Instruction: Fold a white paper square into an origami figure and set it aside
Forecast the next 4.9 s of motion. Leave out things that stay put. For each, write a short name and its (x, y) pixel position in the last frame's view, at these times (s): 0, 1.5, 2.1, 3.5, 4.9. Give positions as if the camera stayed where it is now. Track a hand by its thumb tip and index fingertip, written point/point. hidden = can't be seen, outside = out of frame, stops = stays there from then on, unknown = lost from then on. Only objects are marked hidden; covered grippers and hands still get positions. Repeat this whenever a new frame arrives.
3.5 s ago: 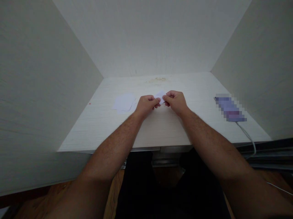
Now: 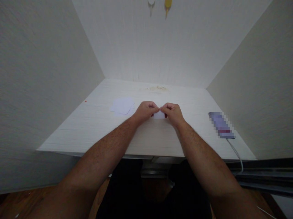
folded white paper square: (159, 114) (158, 104) (158, 105) (157, 115) (164, 119)
left hand: (160, 109)/(157, 112) (156, 106)/(153, 105) (156, 106)/(154, 106) (157, 110)/(159, 108) (159, 116)/(162, 115)
right hand: (161, 109)/(162, 112) (163, 105)/(164, 105) (162, 106)/(163, 106) (160, 110)/(162, 111) (170, 120)/(167, 118)

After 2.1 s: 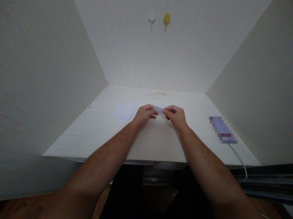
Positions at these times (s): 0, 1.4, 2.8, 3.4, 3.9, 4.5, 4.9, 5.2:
folded white paper square: (158, 110) (158, 120) (165, 124) (168, 125) (168, 125) (167, 122) (168, 125) (169, 126)
left hand: (157, 111)/(155, 111) (158, 115)/(160, 113) (160, 121)/(163, 120) (165, 125)/(166, 126) (163, 126)/(166, 125) (163, 126)/(168, 117) (163, 122)/(166, 120) (164, 126)/(167, 128)
right hand: (163, 111)/(164, 111) (161, 115)/(163, 116) (171, 125)/(168, 123) (173, 126)/(169, 126) (172, 126)/(169, 123) (168, 121)/(170, 121) (167, 123)/(170, 119) (170, 124)/(170, 121)

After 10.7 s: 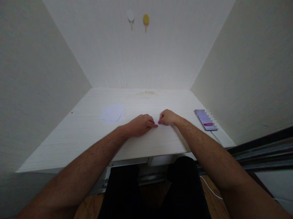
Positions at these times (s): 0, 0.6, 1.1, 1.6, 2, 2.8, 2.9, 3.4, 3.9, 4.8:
folded white paper square: (157, 122) (157, 122) (158, 122) (158, 122) (157, 122) (157, 122) (157, 122) (158, 123) (157, 123) (153, 116)
left hand: (152, 126)/(159, 128) (150, 128)/(157, 129) (150, 129)/(158, 129) (150, 129)/(158, 129) (150, 129)/(157, 129) (149, 129)/(158, 129) (149, 129)/(158, 130) (147, 131)/(155, 127) (147, 131)/(157, 127) (150, 126)/(153, 121)
right hand: (159, 123)/(161, 123) (160, 123)/(161, 123) (161, 124)/(161, 123) (160, 123)/(160, 123) (161, 122)/(161, 122) (158, 126)/(161, 123) (157, 126)/(161, 122) (157, 131)/(160, 123) (155, 131)/(160, 122) (156, 116)/(156, 114)

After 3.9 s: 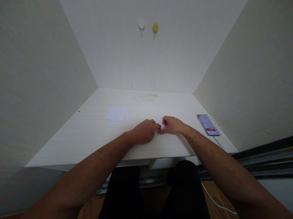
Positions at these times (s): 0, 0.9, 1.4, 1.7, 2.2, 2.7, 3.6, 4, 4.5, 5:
folded white paper square: (162, 125) (157, 119) stops
left hand: (151, 133)/(161, 129) (154, 128)/(157, 123) stops
right hand: (159, 133)/(164, 125) (160, 119)/(160, 117) (159, 114)/(160, 115) (162, 118)/(160, 116) (162, 119)/(160, 116) (160, 120)/(159, 119) (161, 121)/(159, 122) stops

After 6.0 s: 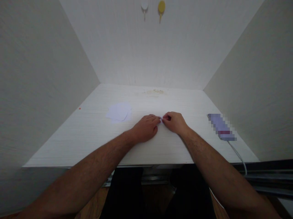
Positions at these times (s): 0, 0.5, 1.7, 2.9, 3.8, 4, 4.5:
left hand: (156, 127)/(161, 122) (156, 127)/(162, 121) (157, 127)/(162, 119) (157, 128)/(164, 123) (155, 125)/(161, 114) (156, 127)/(164, 119) (156, 126)/(164, 122)
right hand: (163, 119)/(164, 120) (165, 118)/(165, 120) (165, 122)/(163, 123) (165, 125)/(163, 125) (165, 126)/(163, 125) (165, 126)/(162, 125) (170, 121)/(165, 121)

